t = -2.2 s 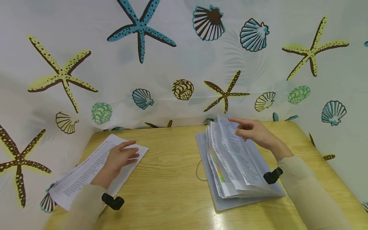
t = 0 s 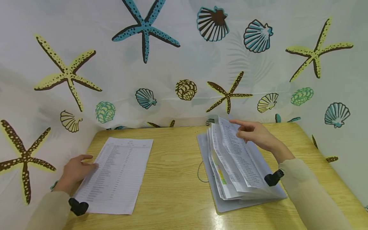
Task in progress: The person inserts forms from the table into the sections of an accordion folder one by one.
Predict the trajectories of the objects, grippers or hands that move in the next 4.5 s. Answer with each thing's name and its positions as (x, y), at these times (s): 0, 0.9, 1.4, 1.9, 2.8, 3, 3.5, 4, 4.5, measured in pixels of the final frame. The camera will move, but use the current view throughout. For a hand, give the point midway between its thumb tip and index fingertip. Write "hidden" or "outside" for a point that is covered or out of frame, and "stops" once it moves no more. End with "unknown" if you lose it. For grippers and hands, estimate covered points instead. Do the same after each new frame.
printed white paper form: (117, 173) (133, 172) (153, 172) (164, 169) (179, 166) (180, 166) (183, 165) (186, 165) (188, 165)
left hand: (94, 157) (109, 160) (128, 158) (139, 155) (151, 151) (152, 150) (155, 148) (159, 150) (159, 152)

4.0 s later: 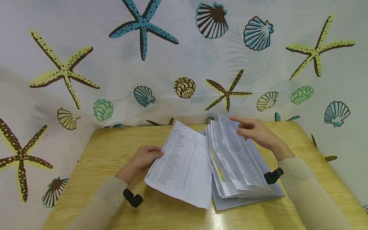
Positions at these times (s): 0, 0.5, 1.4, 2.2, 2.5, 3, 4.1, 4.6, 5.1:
printed white paper form: (184, 164) (185, 164) (190, 166) (198, 167) (202, 167) (204, 166) (207, 166) stops
left hand: (157, 148) (157, 150) (159, 153) (164, 155) (167, 156) (169, 155) (174, 156) (177, 154) (181, 153)

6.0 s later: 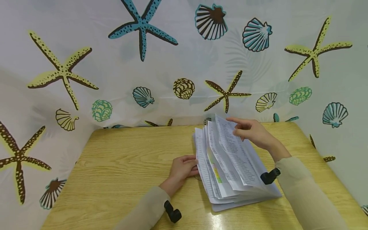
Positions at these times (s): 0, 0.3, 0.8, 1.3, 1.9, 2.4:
left hand: (187, 154) (189, 154) (191, 154) (194, 153) (196, 153) (190, 153)

